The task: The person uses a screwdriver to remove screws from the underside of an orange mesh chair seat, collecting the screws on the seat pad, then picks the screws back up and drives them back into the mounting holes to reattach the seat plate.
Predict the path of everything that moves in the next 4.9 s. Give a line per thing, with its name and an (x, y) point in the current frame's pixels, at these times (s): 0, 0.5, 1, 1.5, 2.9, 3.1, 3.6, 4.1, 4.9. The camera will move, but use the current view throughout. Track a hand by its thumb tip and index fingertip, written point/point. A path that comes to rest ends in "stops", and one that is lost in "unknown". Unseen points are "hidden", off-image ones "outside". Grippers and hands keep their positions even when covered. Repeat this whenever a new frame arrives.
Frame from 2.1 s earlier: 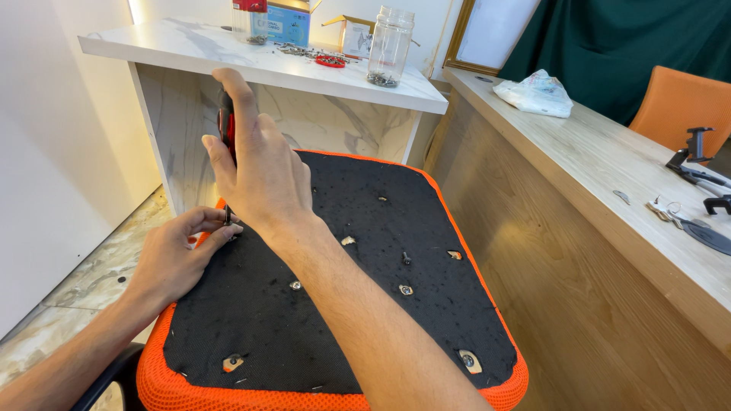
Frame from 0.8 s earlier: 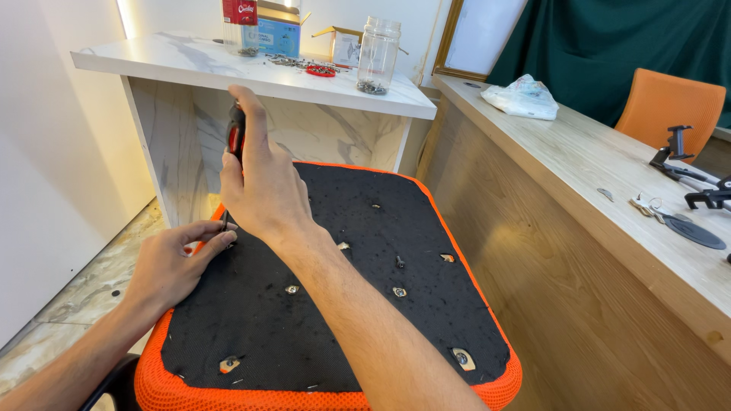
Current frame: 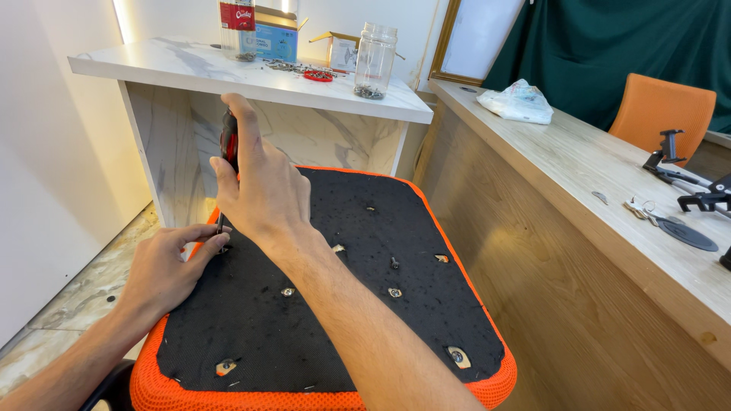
right hand: (216, 164)/(236, 97) (222, 157)/(243, 101) (208, 163)/(219, 90) (212, 160)/(234, 103) (220, 159)/(244, 97) (218, 157)/(232, 89) (199, 169)/(218, 101) (224, 155)/(236, 96) (210, 159)/(228, 93)

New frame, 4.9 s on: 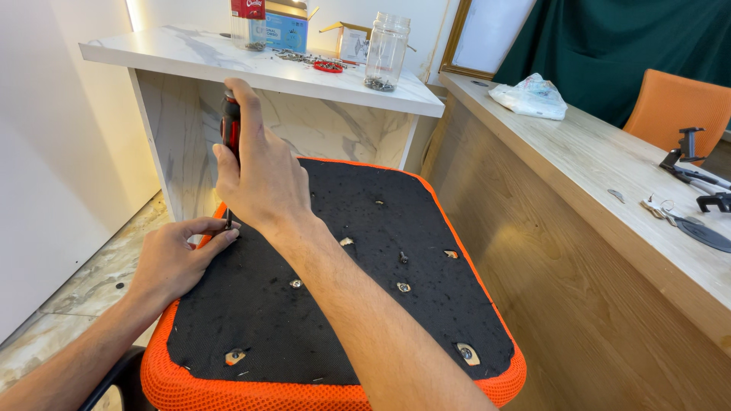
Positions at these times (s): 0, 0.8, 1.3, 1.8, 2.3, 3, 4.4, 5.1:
left hand: (233, 235)/(226, 226) (230, 235)/(226, 230) (230, 235)/(225, 229) (231, 234)/(228, 227) (241, 243)/(218, 209) (243, 242)/(218, 213) stops
right hand: (217, 147)/(236, 81) (208, 148)/(228, 82) (218, 154)/(225, 80) (213, 151)/(235, 85) (230, 156)/(237, 79) (228, 152)/(243, 79) (209, 151)/(216, 74) (227, 148)/(246, 77)

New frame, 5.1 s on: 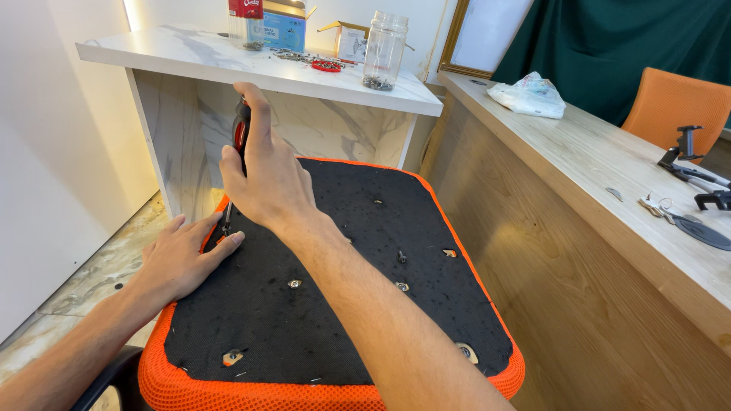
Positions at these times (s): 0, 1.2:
red and black screwdriver: (240, 142) (220, 141)
right hand: (226, 149)/(245, 78) (214, 153)/(223, 74)

